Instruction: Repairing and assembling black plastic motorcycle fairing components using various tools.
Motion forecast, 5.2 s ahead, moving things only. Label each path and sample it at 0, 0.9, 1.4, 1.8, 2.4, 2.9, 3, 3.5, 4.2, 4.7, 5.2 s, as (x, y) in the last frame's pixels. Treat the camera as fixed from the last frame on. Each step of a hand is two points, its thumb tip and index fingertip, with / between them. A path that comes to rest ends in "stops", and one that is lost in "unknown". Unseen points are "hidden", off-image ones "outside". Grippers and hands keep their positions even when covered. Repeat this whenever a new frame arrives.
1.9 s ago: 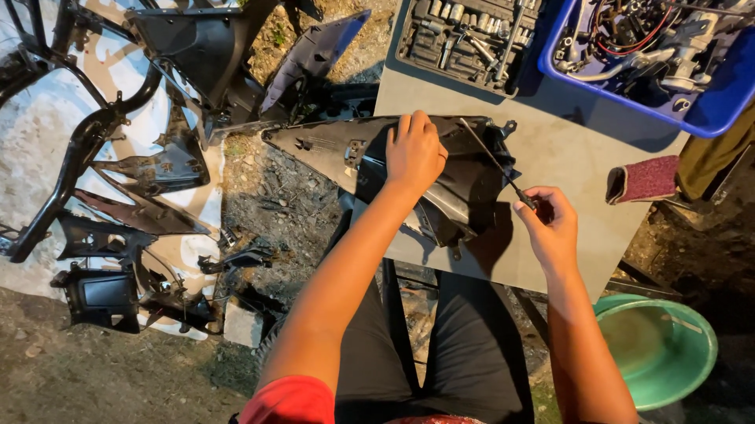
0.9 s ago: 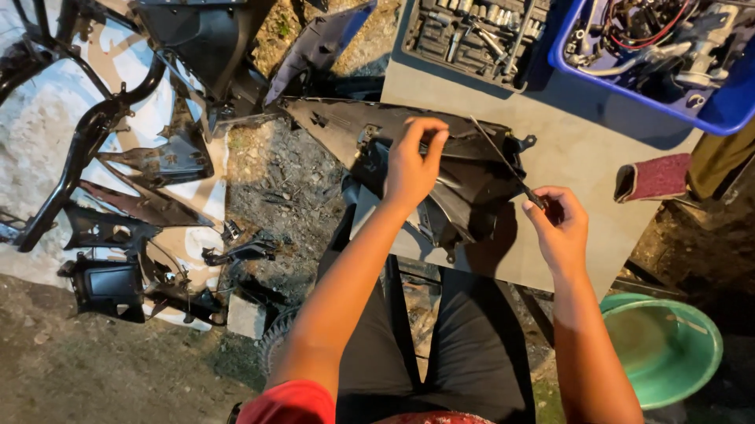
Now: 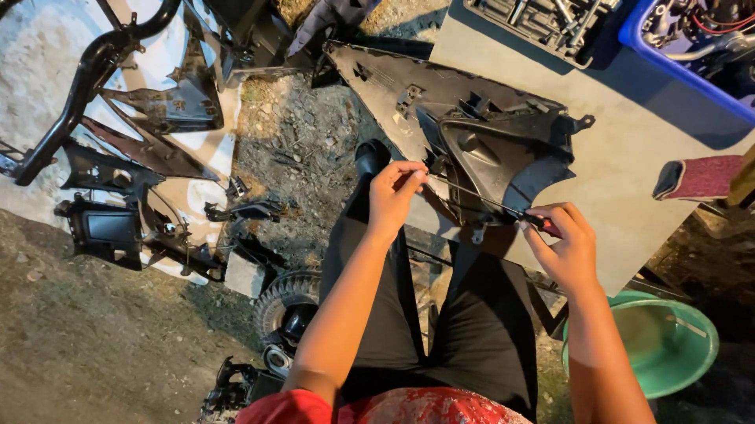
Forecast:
screwdriver with red and black handle: (504, 208) (516, 224) (515, 215) (514, 212) (516, 215) (524, 216) (524, 209) (441, 145) (480, 136) (480, 136) (554, 72)
small metal screw: (427, 174) (442, 187) hidden hidden hidden hidden hidden hidden hidden hidden hidden
left hand: (421, 172)/(423, 168) (439, 187)/(439, 180) (434, 175)/(427, 161) (438, 175)/(436, 164) (438, 175)/(435, 164) (437, 173)/(433, 165) (437, 172)/(433, 165) (437, 171)/(432, 166) (447, 170)/(435, 169) (448, 168)/(439, 165) (452, 169)/(439, 162)
right hand: (526, 224)/(530, 212) (536, 241)/(541, 229) (535, 232)/(545, 222) (533, 227)/(541, 217) (533, 228)/(536, 221) (542, 231)/(544, 226) (535, 227)/(539, 223) (446, 176)/(461, 170) (464, 174)/(470, 174) (462, 176)/(467, 176) (526, 115)/(528, 112)

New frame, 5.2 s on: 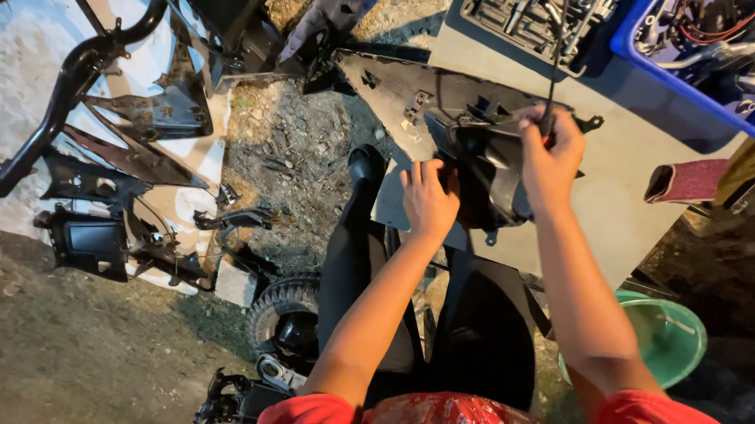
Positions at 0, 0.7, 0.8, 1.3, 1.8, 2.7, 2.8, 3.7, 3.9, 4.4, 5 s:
screwdriver with red and black handle: (553, 77) (477, 98) (470, 105) (511, 86) (557, 3) (570, 85) (562, 97) stops
long pointed fairing panel: (432, 104) (442, 103) (443, 103) (450, 99) (458, 66) (458, 66) (458, 66) (459, 79) (451, 77) (446, 82) (448, 83)
wide black inner fairing piece: (505, 163) (520, 169) (522, 170) (523, 170) (525, 152) (525, 152) (525, 152) (524, 155) (525, 155) stops
left hand: (452, 173)/(440, 166) (452, 189)/(447, 169) (453, 186)/(449, 169) (457, 187)/(448, 168) (527, 48)/(516, 35) (506, 81)/(511, 73) (504, 85)/(510, 75) (486, 122)/(481, 106) (484, 123)/(480, 107) (465, 121)/(483, 106) (468, 119)/(481, 108)
right hand: (526, 119)/(528, 116) (474, 142)/(475, 138) (468, 149)/(469, 145) (506, 134)/(511, 132) (562, 42)/(579, 27) (604, 100)/(596, 81) (616, 96)/(618, 82) (540, 166)/(538, 164) (542, 167)/(540, 164) (547, 168)/(546, 168) (550, 170)/(545, 173)

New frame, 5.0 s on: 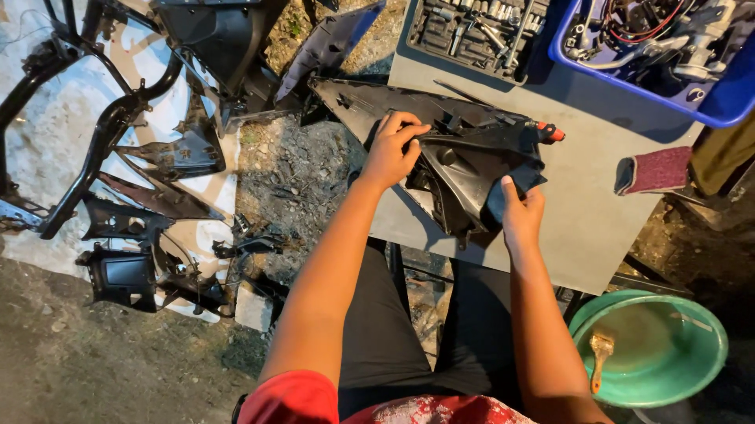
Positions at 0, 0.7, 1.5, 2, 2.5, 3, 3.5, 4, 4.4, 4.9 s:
wide black inner fairing piece: (477, 173) (473, 175) (481, 177) (483, 175) (483, 175) (480, 180) (479, 179) (482, 179) (488, 183) (545, 210)
left hand: (416, 141)/(427, 131) (425, 136)/(421, 130) (427, 135)/(426, 130) (426, 133)/(425, 131) (433, 144)/(433, 135) (441, 153)/(434, 137) (433, 147)/(433, 141) (435, 139)/(433, 140) (433, 130)/(437, 140) (432, 138)/(436, 129)
right hand: (507, 180)/(504, 183) (476, 215)/(471, 217) (486, 217)/(480, 216) (486, 218)/(478, 220) (492, 219)/(490, 214) (524, 173)/(519, 172) (525, 171)/(527, 165) (528, 168)/(528, 164) (531, 167)/(532, 162) (587, 194)/(590, 182)

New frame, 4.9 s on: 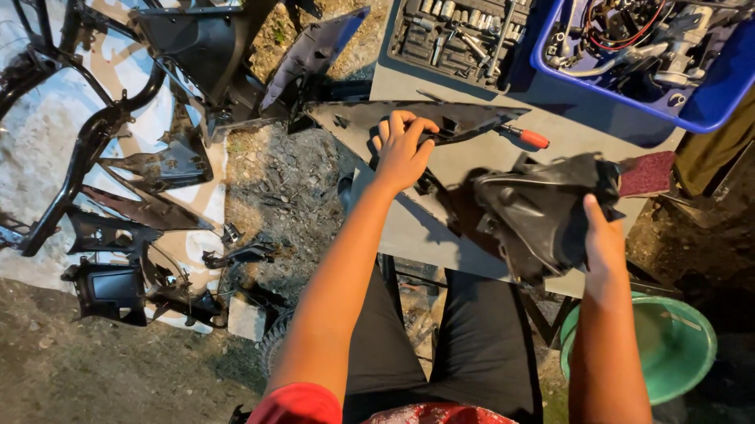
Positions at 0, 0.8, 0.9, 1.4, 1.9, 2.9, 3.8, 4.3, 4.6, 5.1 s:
long pointed fairing panel: (395, 130) (407, 110) stops
wide black inner fairing piece: (546, 214) (545, 197) stops
small metal clip nut: hidden hidden hidden hidden hidden (599, 33) (594, 29) (485, 88) (447, 121) (448, 168)
small metal screw: hidden (421, 188) (427, 183) (519, 30) (542, 8) hidden hidden hidden hidden hidden
left hand: (432, 145)/(435, 135) (427, 190)/(422, 182) (434, 183)/(427, 177) (521, 38)/(523, 26) (532, 22)/(538, 10) (515, 32)/(513, 35) (545, 31)/(543, 22) (481, 86)/(483, 72) (441, 122)/(438, 100) (400, 160)/(401, 139)
right hand: (587, 197)/(589, 184) (590, 209)/(632, 201) (598, 208)/(639, 196) (599, 63)/(602, 48) (559, 44)/(545, 37) (605, 37)/(612, 27) (590, 36)/(599, 21) (489, 98)/(484, 91) (455, 128)/(454, 126) (454, 171)/(453, 167)

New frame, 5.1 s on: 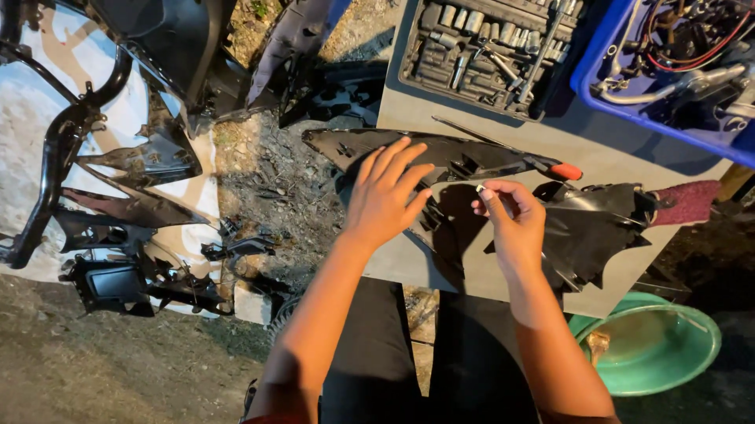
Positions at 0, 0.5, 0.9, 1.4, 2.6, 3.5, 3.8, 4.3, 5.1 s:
long pointed fairing panel: (401, 163) (399, 163) (399, 162) (401, 156) (395, 154) stops
small metal clip nut: (480, 188) (489, 172) (481, 169) (481, 153) stops
left hand: (428, 191)/(428, 167) (470, 178)/(471, 161) (472, 174)/(476, 165) (473, 161)/(473, 152) (473, 155)/(462, 158) (470, 148)/(463, 151) (472, 149)/(462, 153) (464, 156)/(465, 151) (471, 154)/(465, 154)
right hand: (487, 192)/(486, 186) (495, 177)/(496, 170) (486, 173)/(487, 164) (489, 160)/(486, 150) (489, 162)/(494, 148) (487, 169)/(493, 152) (480, 171)/(486, 152) (483, 176)/(490, 157) (473, 182)/(481, 158)

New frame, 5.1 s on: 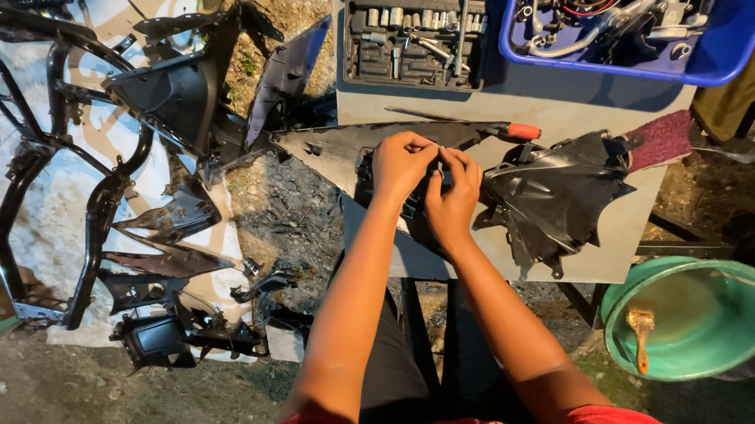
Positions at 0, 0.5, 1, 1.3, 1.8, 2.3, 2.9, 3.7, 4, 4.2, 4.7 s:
long pointed fairing panel: (374, 158) (376, 156) (376, 154) (375, 156) (375, 175) (375, 175) (375, 175) (375, 175) (375, 175) (375, 175) hidden
angular black plastic cover: (310, 111) (310, 111) (310, 111) (310, 111) (310, 111) (310, 111) (310, 111) (310, 111) (310, 111) (310, 111) (335, 99)
left hand: (434, 147)/(430, 149) (433, 147)/(430, 149) (428, 149)/(425, 150) (420, 151)/(417, 155) (372, 180)/(372, 171) (196, 238)/(189, 221) (146, 190)/(135, 175) (149, 138)/(146, 116) (195, 143)/(189, 115) (218, 152)/(217, 125) (248, 132)/(252, 128)
right hand: (438, 173)/(442, 149) (438, 174)/(440, 156) (438, 168)/(437, 151) (428, 177)/(428, 153) (412, 189)/(418, 165) (291, 268)/(275, 254) (221, 246)/(217, 210) (284, 197)/(291, 189) (272, 184)/(279, 176) (296, 166)/(302, 162) (347, 116)/(353, 116)

